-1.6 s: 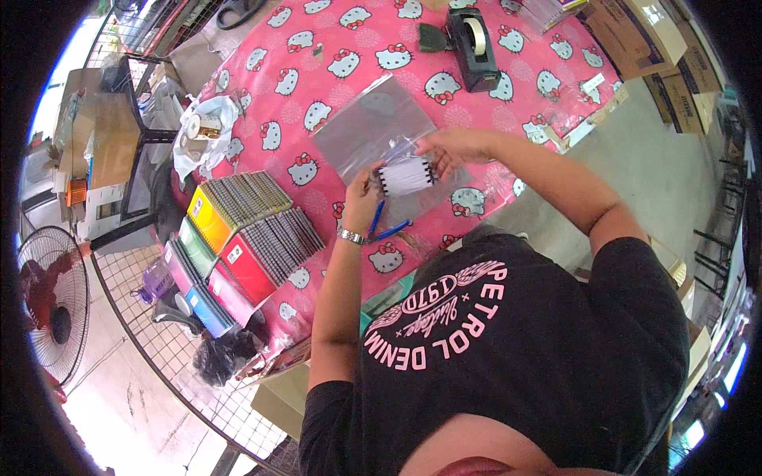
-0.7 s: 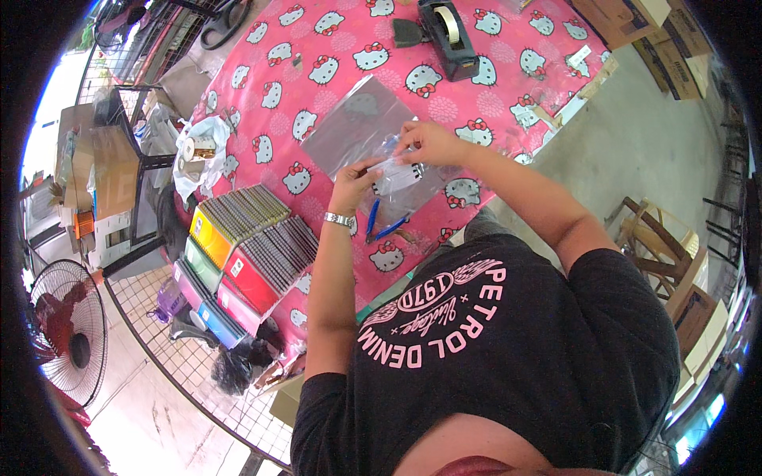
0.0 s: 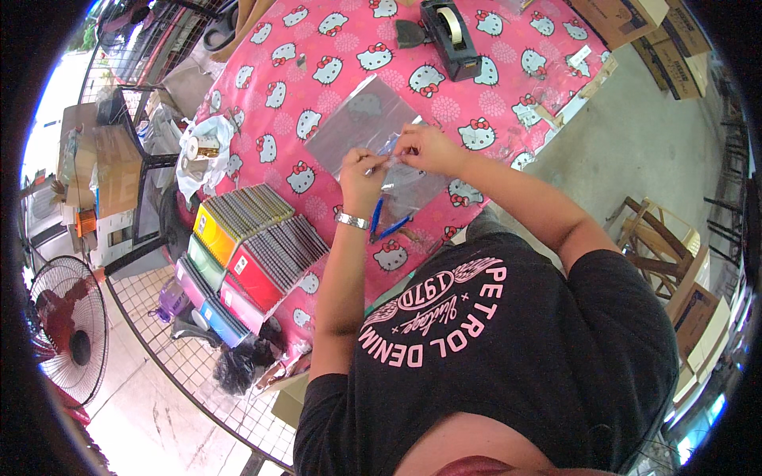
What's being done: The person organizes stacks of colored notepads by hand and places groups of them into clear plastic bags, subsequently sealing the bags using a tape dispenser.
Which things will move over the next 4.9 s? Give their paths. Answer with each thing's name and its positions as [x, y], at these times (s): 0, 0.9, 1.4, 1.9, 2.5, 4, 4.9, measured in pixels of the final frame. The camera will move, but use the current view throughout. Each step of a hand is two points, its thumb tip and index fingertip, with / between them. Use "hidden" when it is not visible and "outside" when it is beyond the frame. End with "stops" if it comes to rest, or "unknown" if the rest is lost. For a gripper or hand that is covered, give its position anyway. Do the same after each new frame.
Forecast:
plastic-wrapped bundle of spiral notepads: [401, 176] [399, 166] [397, 172] [396, 171] [377, 189] [403, 174] [408, 183]
left hand: [381, 166]/[382, 156] [392, 185]/[382, 178] [389, 185]/[378, 167] [390, 182]/[368, 159] [412, 214]/[410, 205] [386, 175]/[384, 163] [395, 189]/[390, 174]
right hand: [402, 164]/[397, 153] [412, 96]/[419, 94] [475, 78]/[471, 82] [392, 166]/[396, 146] [404, 189]/[366, 154] [403, 164]/[393, 153] [411, 179]/[411, 169]

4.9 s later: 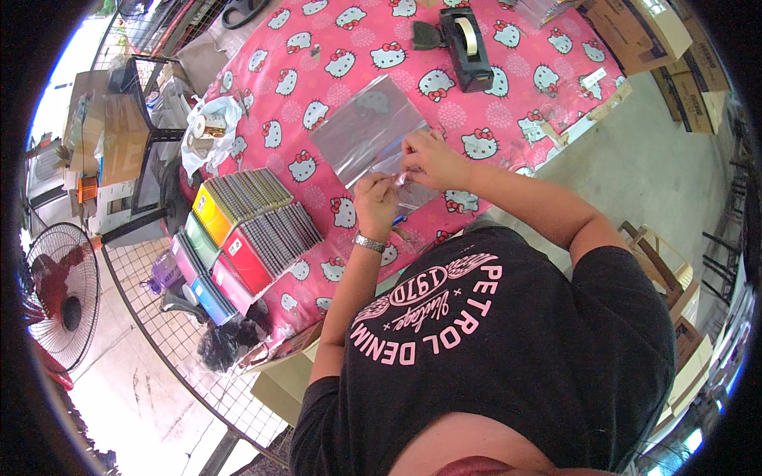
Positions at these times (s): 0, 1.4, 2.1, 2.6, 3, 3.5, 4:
plastic-wrapped bundle of spiral notepads: [407, 184] [402, 162] outside outside stops
left hand: [394, 188]/[391, 173] [394, 171]/[377, 149] [379, 162]/[370, 144] [386, 198]/[384, 188] [207, 265]/[206, 255] [196, 255]/[193, 259] [197, 254]/[179, 260]
right hand: [411, 180]/[412, 170] [401, 157]/[407, 141] outside outside [358, 49]/[355, 28] [204, 222]/[205, 206] [195, 227]/[199, 206]

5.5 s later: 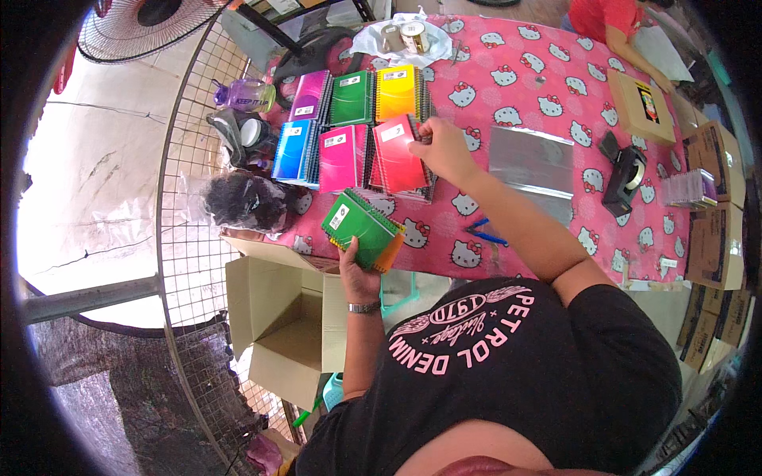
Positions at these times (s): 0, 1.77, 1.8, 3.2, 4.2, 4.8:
bundle of assorted colored spiral notepads: [362, 231] [426, 253] [436, 242] [548, 196] [527, 180] [532, 181]
left hand: [349, 239]/[352, 226] [397, 239]/[414, 219] [409, 234]/[425, 215] [523, 207]/[525, 181] [514, 173]/[506, 172] [492, 189]/[486, 177]
right hand: [411, 147]/[422, 135] [405, 240]/[418, 190] [425, 211]/[439, 146] [553, 210]/[564, 184] [537, 185]/[540, 191] [548, 203]/[557, 199]

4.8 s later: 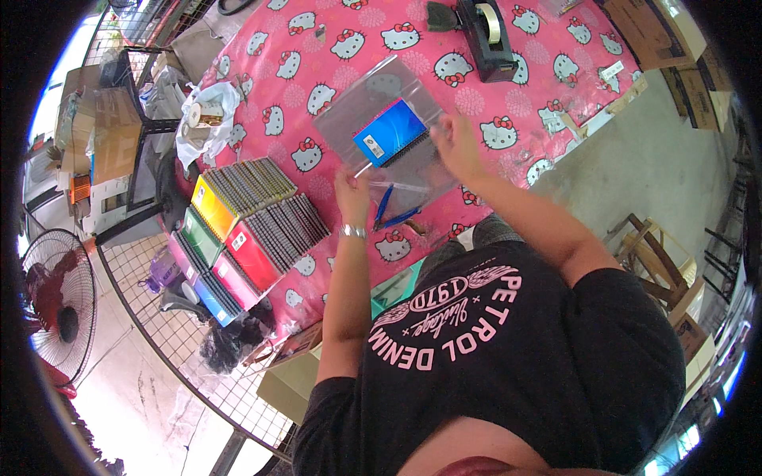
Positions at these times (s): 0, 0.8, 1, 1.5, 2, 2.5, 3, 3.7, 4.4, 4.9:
left hand: [367, 172]/[354, 165] [382, 229]/[374, 221] [384, 194]/[364, 180] [354, 173]/[355, 172] [357, 196]/[353, 190] [428, 171]/[404, 145] [430, 166]/[407, 140] [367, 163]/[358, 148] [385, 142]/[384, 136] [393, 146]/[378, 134]
right hand: [424, 138]/[433, 121] [406, 180]/[404, 175] [397, 188]/[390, 181] [431, 116]/[427, 112] [442, 123]/[436, 115] [419, 98]/[410, 88] [367, 92]/[363, 90] [398, 136]/[391, 128] [387, 186]/[385, 144] [500, 54]/[501, 61]

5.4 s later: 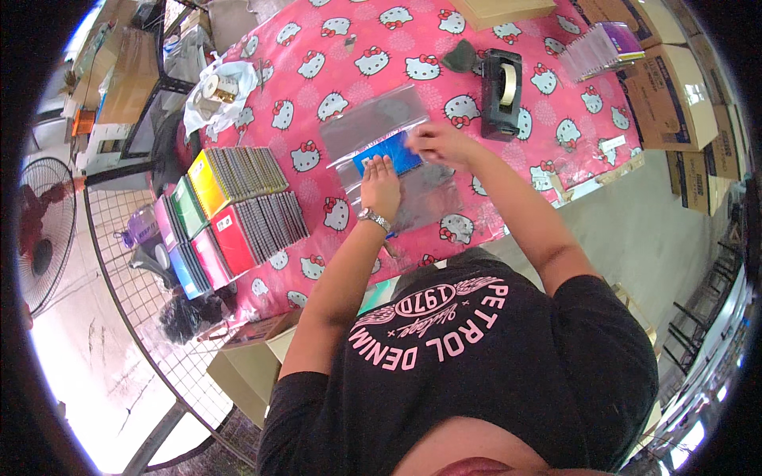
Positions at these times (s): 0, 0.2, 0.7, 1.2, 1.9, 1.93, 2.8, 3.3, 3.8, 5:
bundle of assorted colored spiral notepads: [387, 157] [391, 156] [385, 159] [407, 186] [411, 190] [410, 192] [413, 190] [408, 202] [410, 186] [374, 189]
clear plastic wrapping sheet: [386, 155] [390, 154] [385, 157] [408, 184] [412, 188] [411, 190] [413, 188] [409, 200] [410, 185] [374, 189]
left hand: [395, 178]/[383, 156] [396, 180]/[389, 157] [365, 149]/[350, 142] [364, 163]/[375, 176] [365, 182]/[392, 170] [368, 184]/[394, 170] [398, 183]/[404, 169] [394, 212]/[405, 194] [400, 198]/[394, 174] [368, 191]/[366, 184]
right hand: [413, 144]/[413, 147] [397, 162]/[402, 150] [392, 190]/[396, 201] [451, 168]/[433, 171] [445, 186]/[435, 166] [442, 188]/[431, 168] [422, 182]/[422, 169] [417, 217]/[418, 203] [509, 116]/[509, 120] [386, 202]/[380, 166]

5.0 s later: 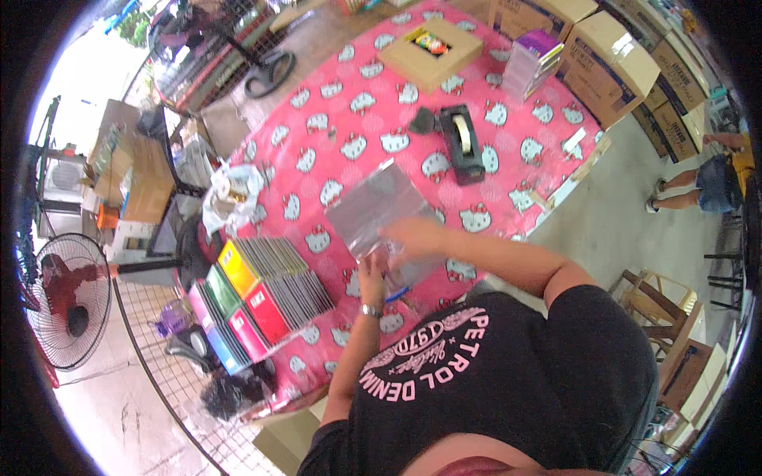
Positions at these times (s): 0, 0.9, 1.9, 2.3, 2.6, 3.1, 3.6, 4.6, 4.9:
bundle of assorted colored spiral notepads: [383, 252] [406, 239] [408, 250] [409, 255] [402, 241] [409, 238] [408, 241] [528, 35] [547, 36]
clear plastic wrapping sheet: [383, 252] [406, 239] [408, 250] [409, 255] [402, 241] [409, 238] [408, 241] [528, 35] [547, 36]
left hand: [378, 256]/[376, 251] [383, 240]/[380, 231] [403, 256]/[402, 240] [402, 251]/[402, 248] [396, 249]/[393, 245] [404, 248]/[396, 241] [403, 249]/[393, 235] [423, 251]/[408, 223] [409, 278]/[401, 257]
right hand: [395, 260]/[383, 231] [424, 228]/[416, 214] [421, 250]/[411, 238] [418, 249]/[417, 240] [409, 242]/[411, 236] [478, 164]/[479, 169] [396, 238]/[401, 221] [537, 25]/[556, 34] [556, 32]/[568, 52]

